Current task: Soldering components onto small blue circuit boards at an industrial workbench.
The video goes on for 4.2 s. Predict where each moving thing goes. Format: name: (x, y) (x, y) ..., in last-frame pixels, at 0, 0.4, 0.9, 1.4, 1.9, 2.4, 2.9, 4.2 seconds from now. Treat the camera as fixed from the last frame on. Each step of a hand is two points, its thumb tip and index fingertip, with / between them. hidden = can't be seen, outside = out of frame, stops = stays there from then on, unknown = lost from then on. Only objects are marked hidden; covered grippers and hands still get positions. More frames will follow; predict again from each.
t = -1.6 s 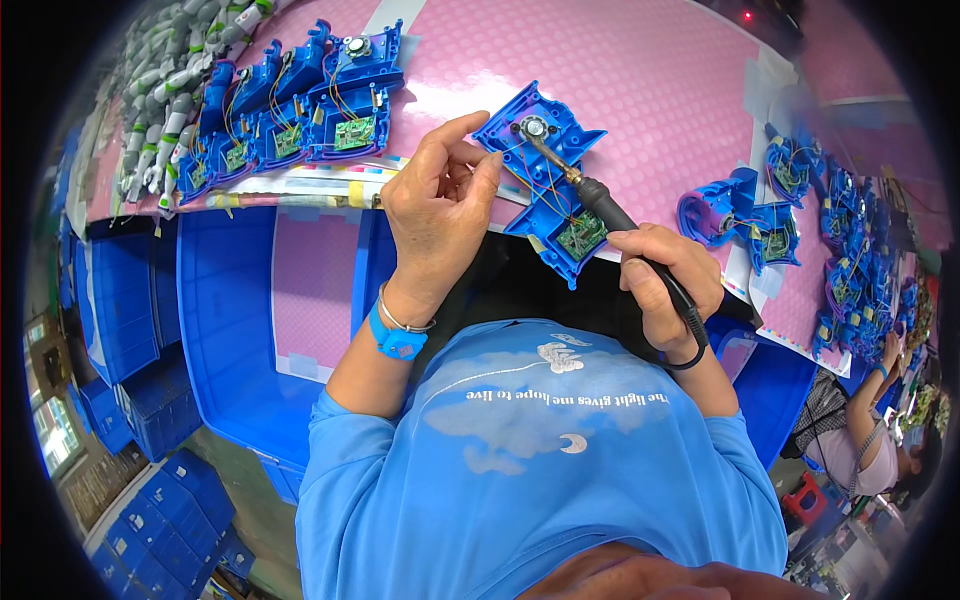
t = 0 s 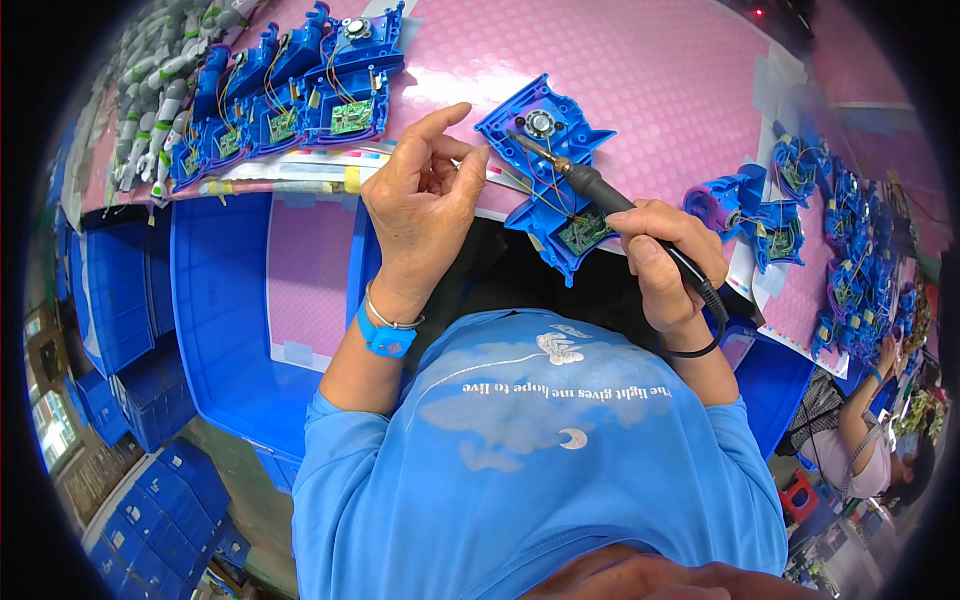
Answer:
black soldering iron: (609, 198) (606, 201) (619, 203) (659, 202) (641, 172) (631, 147) (629, 143) (609, 192)
thin solder wire: (458, 162) (464, 154) (484, 210) (531, 184) hidden hidden hidden hidden
left hand: (481, 153)/(465, 110) (489, 146)/(475, 103) (492, 185)/(507, 170) (526, 188)/(534, 178) (527, 190)/(539, 175) (534, 193)/(544, 180) (553, 177)/(538, 170) (479, 165)/(490, 146)
right hand: (638, 245)/(618, 215) (636, 246)/(616, 219) (646, 256)/(628, 222) (688, 272)/(675, 234) (552, 297)/(601, 220) (551, 271)/(591, 195) (553, 264)/(592, 192) (650, 256)/(639, 209)

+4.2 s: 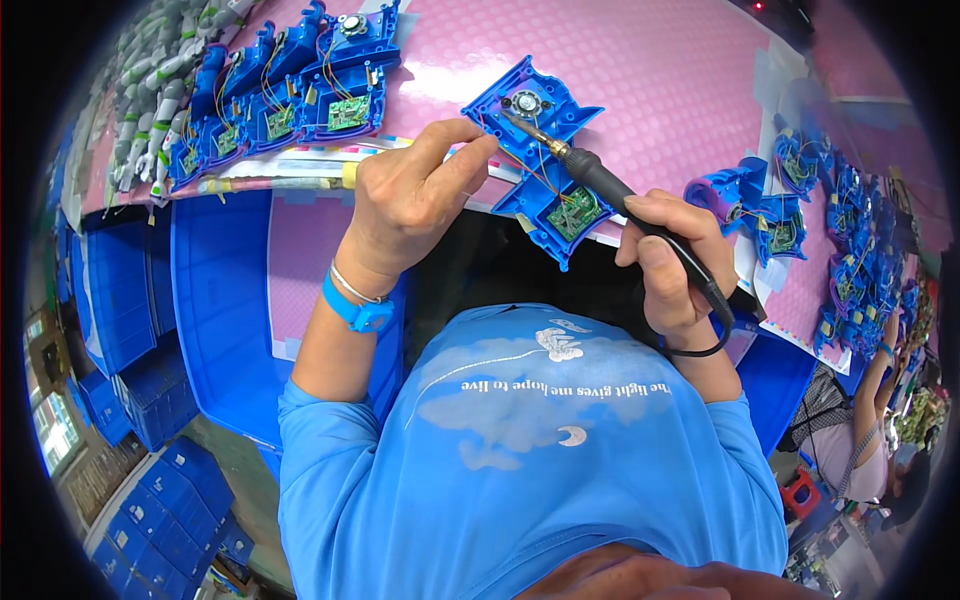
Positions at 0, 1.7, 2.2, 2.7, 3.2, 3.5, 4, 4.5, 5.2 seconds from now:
black soldering iron: (607, 184) (607, 179) (622, 182) (625, 185) (619, 179) (631, 183) (654, 175) (728, 174) (758, 194)
thin solder wire: hidden (471, 182) (499, 178) (505, 192) (506, 184) (505, 180) (505, 180) hidden hidden
blue shell with circuit board and speaker: (543, 162) (543, 162) (543, 162) (543, 162) (543, 162) (543, 162) (543, 162) (536, 160) (442, 73)
left hand: (476, 159)/(487, 140) (474, 156)/(487, 138) (497, 169)/(508, 150) (500, 159)/(512, 140) (502, 162)/(512, 141) (502, 159)/(512, 139) (502, 160)/(514, 139) (490, 216)/(509, 190) (392, 74)/(410, 61)
right hand: (649, 249)/(638, 201) (647, 236)/(636, 187) (662, 248)/(655, 196) (668, 241)/(659, 203) (661, 236)/(649, 190) (673, 241)/(662, 197) (695, 253)/(682, 197) (761, 268)/(745, 195) (788, 273)/(777, 214)

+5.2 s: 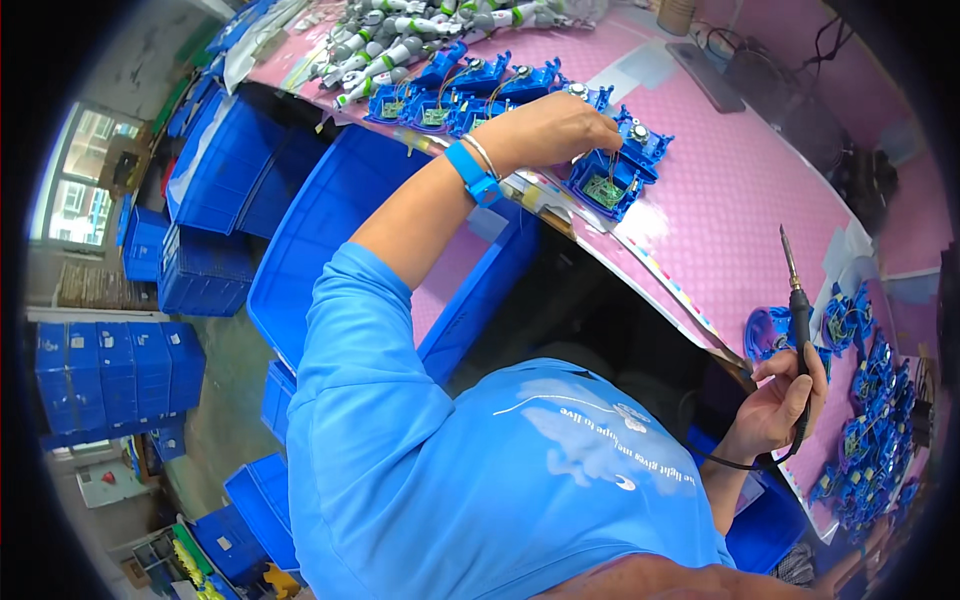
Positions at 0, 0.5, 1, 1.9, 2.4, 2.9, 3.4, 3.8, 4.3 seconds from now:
black soldering iron: (801, 322) (823, 341) (823, 387) (769, 300) (764, 296) (738, 307) stops
blue shell with circuit board and speaker: (777, 339) (777, 339) (787, 348) (709, 273) (694, 266) stops
left hand: (590, 146)/(606, 144) (659, 246)/(682, 245) (751, 311)/(773, 314) (703, 232)/(713, 216) (664, 220)/(678, 216) (665, 230)/(676, 199) (662, 230)/(669, 204) stops
right hand: (809, 385)/(811, 342) (811, 387)/(821, 355) (794, 389)/(818, 375) (683, 353)/(745, 305) (748, 343)/(756, 315) (742, 350)/(750, 324) (732, 343)/(737, 318) (731, 338)/(734, 314) (736, 345)/(742, 320)

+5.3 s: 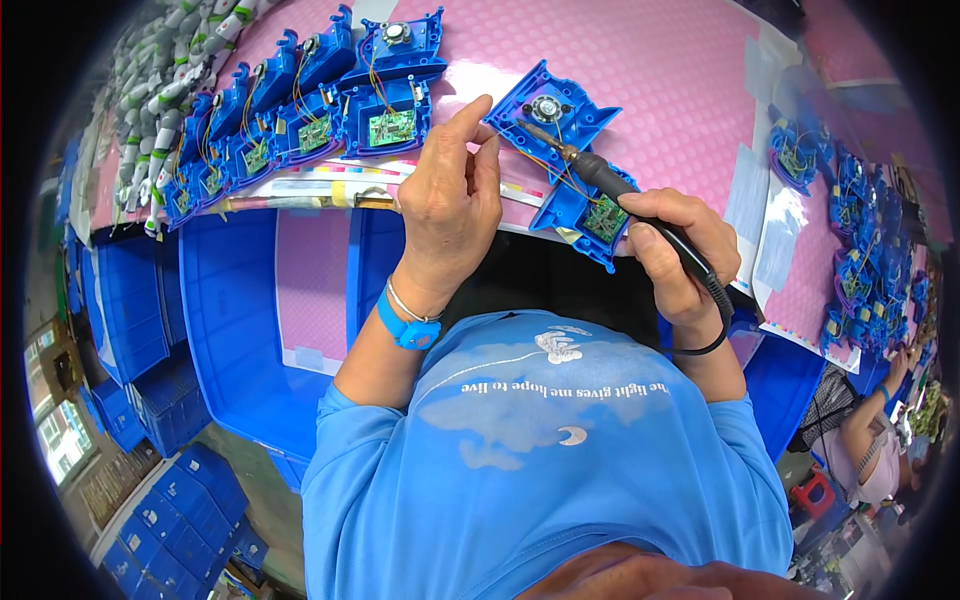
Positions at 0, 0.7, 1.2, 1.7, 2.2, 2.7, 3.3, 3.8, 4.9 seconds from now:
black soldering iron: (612, 183) (616, 183) (622, 184) (612, 185) (620, 184) (630, 189) (637, 192) (635, 188) (640, 179)
thin solder wire: hidden hidden (510, 195) (509, 187) (505, 185) (498, 188) (534, 195) (533, 193) (518, 183)
left hand: (491, 140)/(487, 100) (474, 168)/(483, 129) (506, 165)/(516, 147) (506, 159)/(510, 151) (503, 161)/(508, 149) (498, 162)/(507, 149) (532, 170)/(539, 145) (531, 169)/(541, 143) (532, 184)/(544, 164)
right hand: (641, 230)/(630, 201) (643, 231)/(633, 200) (650, 230)/(643, 199) (640, 229)/(632, 199) (650, 234)/(642, 201) (659, 242)/(654, 205) (668, 240)/(662, 207) (665, 233)/(657, 201) (663, 240)/(656, 211)

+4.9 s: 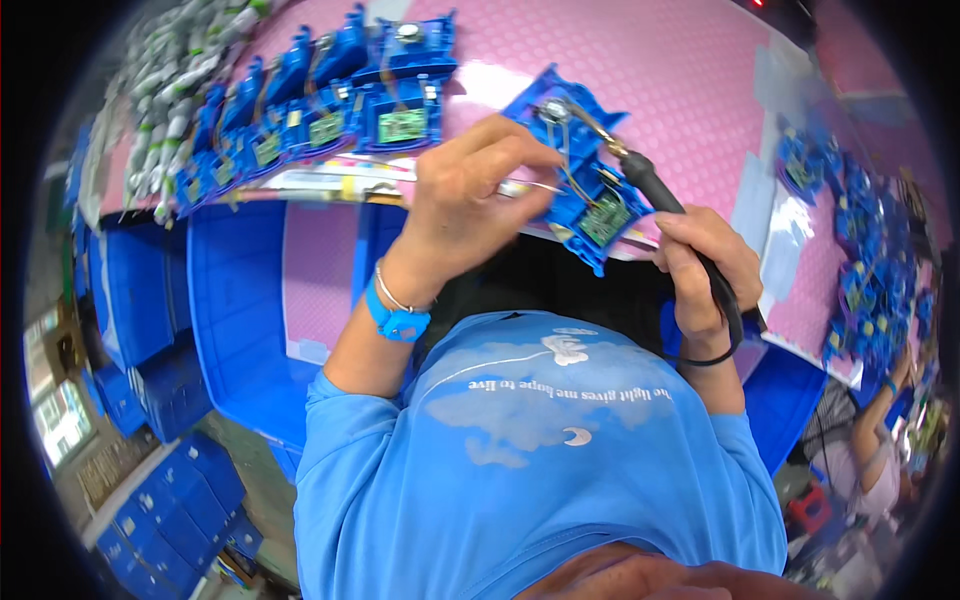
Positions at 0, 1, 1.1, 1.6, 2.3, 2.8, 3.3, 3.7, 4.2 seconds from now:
black soldering iron: (654, 187) (746, 241) (751, 247) (756, 258) (773, 235) (769, 197) (741, 184) (749, 195) (761, 238)
thin solder wire: (534, 184) (675, 291) (677, 299) (687, 302) (683, 270) (680, 246) (681, 243) (651, 246) (661, 273)
blue shell with circuit board and speaker: (405, 85) (405, 85) (405, 85) (433, 43) (296, 265) (354, 241) (365, 264) stops
blue shell with circuit board and speaker: (576, 168) (582, 167) (587, 163) (509, 87) (337, 239) (370, 220) (377, 231) stops
blue shell with circuit board and speaker: (331, 93) (331, 93) (331, 93) (331, 93) (331, 93) (331, 93) (331, 93) (331, 93) (360, 74)
blue shell with circuit board and speaker: (274, 111) (274, 111) (274, 111) (274, 111) (274, 111) (274, 111) (274, 111) (274, 111) (291, 93)
left hand: (548, 186)/(560, 167) (530, 215)/(564, 191) (541, 192)/(575, 176) (468, 84)/(467, 61) (322, 259)/(315, 241) (354, 229)/(352, 233) (371, 225)/(367, 208) (390, 302)/(381, 259) (329, 73)/(337, 53)
right hand: (673, 249)/(668, 220) (729, 296)/(734, 285) (730, 303)/(740, 296) (737, 306)/(744, 299) (767, 285)/(759, 273) (768, 259)/(761, 244) (747, 246)/(739, 230) (748, 255)/(737, 243) (753, 295)/(745, 281)

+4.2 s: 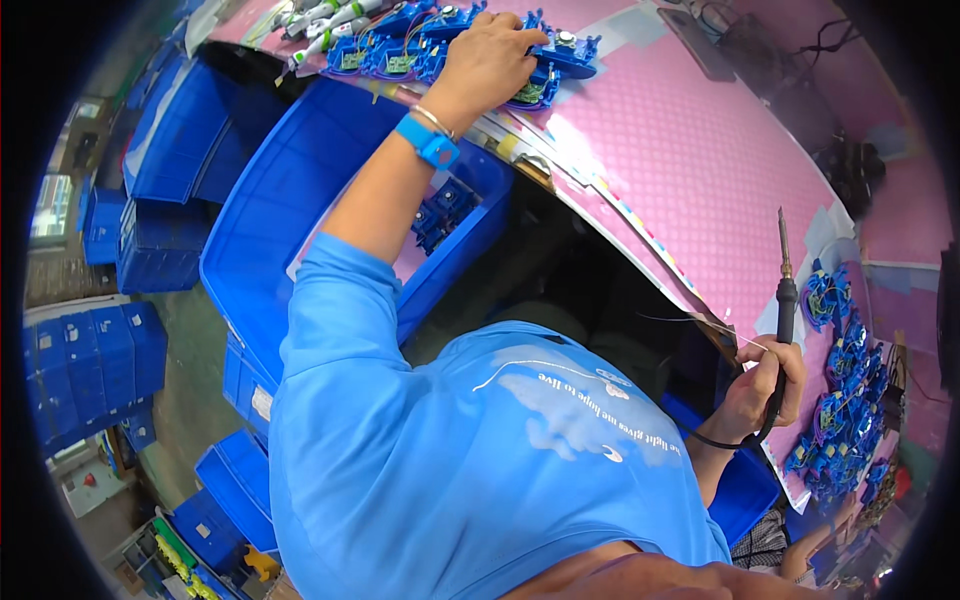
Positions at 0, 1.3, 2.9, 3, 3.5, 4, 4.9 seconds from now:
black soldering iron: (786, 315) (763, 286) (768, 282) (768, 282) (760, 274) (764, 242) (742, 240)
thin solder wire: (708, 321) (678, 303) (683, 297) (686, 295) (688, 291) (682, 274) (659, 267)
blue shell with circuit board and speaker: (549, 69) (579, 94) (402, 262) stops
blue shell with circuit board and speaker: (487, 45) (521, 73) (376, 280) stops
blue shell with circuit board and speaker: (417, 48) (417, 48) (437, 42) (455, 41) (420, 67) (339, 274) (364, 312)
blue shell with circuit board and speaker: (369, 43) (369, 43) (396, 16) (410, 9) (377, 92) (305, 274) (352, 336)
left hand: (528, 52)/(541, 42) (551, 84)/(560, 80) (424, 38)/(435, 21) (445, 45)/(457, 28) (412, 66)/(412, 58) (329, 278)/(328, 278) (351, 172)/(334, 156)
right hand: (769, 355)/(767, 343) (751, 323)/(745, 319) (754, 322)/(751, 314) (756, 322)/(750, 316) (748, 313)/(745, 306) (761, 291)/(757, 279) (736, 285)/(730, 278)

